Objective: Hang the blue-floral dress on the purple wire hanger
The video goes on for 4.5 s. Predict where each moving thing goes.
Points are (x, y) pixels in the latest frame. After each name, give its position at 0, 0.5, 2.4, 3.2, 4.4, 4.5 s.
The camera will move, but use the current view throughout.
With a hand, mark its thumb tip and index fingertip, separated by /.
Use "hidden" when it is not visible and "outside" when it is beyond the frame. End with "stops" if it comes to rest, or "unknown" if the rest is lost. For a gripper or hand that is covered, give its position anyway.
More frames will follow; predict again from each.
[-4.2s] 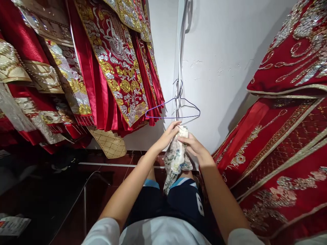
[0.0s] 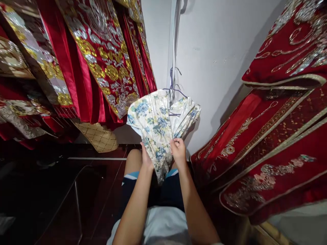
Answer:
blue-floral white dress: (161, 135) (160, 127) (162, 128) (167, 157) (163, 145) (160, 145)
right hand: (171, 139)/(174, 141) (171, 141)/(173, 149) (168, 128)/(170, 133) unknown

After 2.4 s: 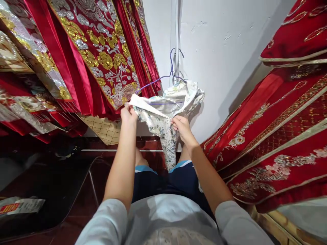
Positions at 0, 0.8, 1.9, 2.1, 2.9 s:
blue-floral white dress: (166, 119) (171, 148) (168, 136) (164, 136) (173, 132)
purple wire hanger: (168, 88) (168, 88) (168, 88) (168, 88) (185, 87)
left hand: (130, 97)/(129, 102) (184, 119)/(184, 121) (144, 125)/(139, 127) (141, 120)/(137, 122) (153, 91)/(160, 83)

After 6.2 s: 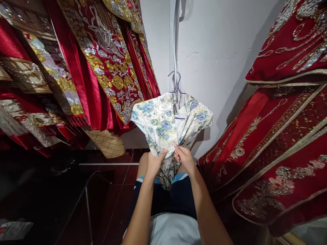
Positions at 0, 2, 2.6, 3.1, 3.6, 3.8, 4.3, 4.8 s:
blue-floral white dress: (169, 135) (175, 134) (179, 157) (179, 164) (166, 150) (163, 150) (170, 141) (171, 148)
purple wire hanger: (176, 105) (176, 105) (176, 105) (176, 105) (176, 105) (176, 105) (188, 104) (186, 105)
left hand: (168, 150)/(164, 145) (148, 122)/(150, 125) (179, 134)/(180, 139) (175, 150)/(175, 154) (146, 138)/(140, 141) (146, 132)/(143, 137) (156, 119)/(151, 122) (154, 126)/(150, 126)
right hand: (174, 145)/(177, 156) (177, 136)/(177, 142) (189, 150)/(189, 150) (177, 148)/(177, 143) (179, 113)/(177, 111) (181, 114)/(181, 116) (188, 118)/(189, 122) (186, 118)/(187, 123)

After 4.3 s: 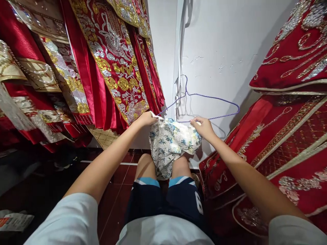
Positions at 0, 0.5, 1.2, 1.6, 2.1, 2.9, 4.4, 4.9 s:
blue-floral white dress: (171, 144) (172, 150) (168, 148) (170, 147) (180, 143) (180, 139) hidden (169, 142)
purple wire hanger: (190, 108) (189, 108) (189, 109) (188, 108) (185, 104) (183, 103) hidden hidden
left hand: (158, 121)/(154, 123) (156, 127)/(152, 127) (157, 119)/(155, 108) (164, 105)/(164, 111) (164, 107)/(162, 114) (156, 105)/(157, 106) unknown
right hand: (190, 121)/(191, 125) (189, 121)/(189, 126) (187, 123)/(188, 128) (187, 125)/(186, 125) (210, 111)/(213, 104) (224, 110)/(211, 111) (234, 162)/(206, 149) (214, 148)/(196, 144)

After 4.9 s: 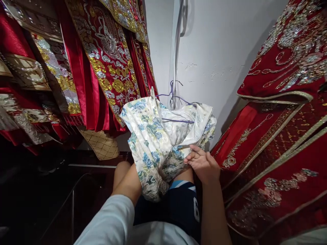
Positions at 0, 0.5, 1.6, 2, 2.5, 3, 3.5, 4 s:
blue-floral white dress: (162, 144) (162, 143) (172, 137) (169, 141) (160, 134) (179, 141) (170, 168) (166, 158)
right hand: (205, 151)/(189, 147) (169, 150)/(170, 158) (177, 111)/(177, 114) (173, 113)/(173, 116) (169, 132)/(171, 135) (187, 149)/(189, 155) (181, 141)/(171, 145) (178, 134)/(179, 130)

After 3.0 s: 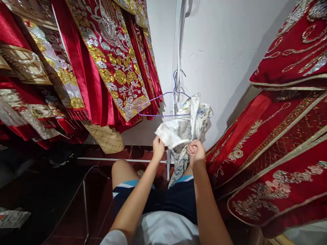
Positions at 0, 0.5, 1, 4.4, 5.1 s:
blue-floral white dress: (184, 135) (175, 161) (171, 151) (171, 134) (161, 133)
purple wire hanger: (173, 104) (173, 104) (173, 104) (187, 92) (175, 103)
left hand: (161, 136)/(163, 138) (185, 136)/(188, 136) (159, 145)/(147, 148) (141, 118)/(155, 123) (159, 144)/(156, 140)
right hand: (192, 142)/(194, 148) (186, 134)/(176, 138) (183, 127)/(184, 124) (228, 102)/(224, 106) (173, 135)/(171, 139)

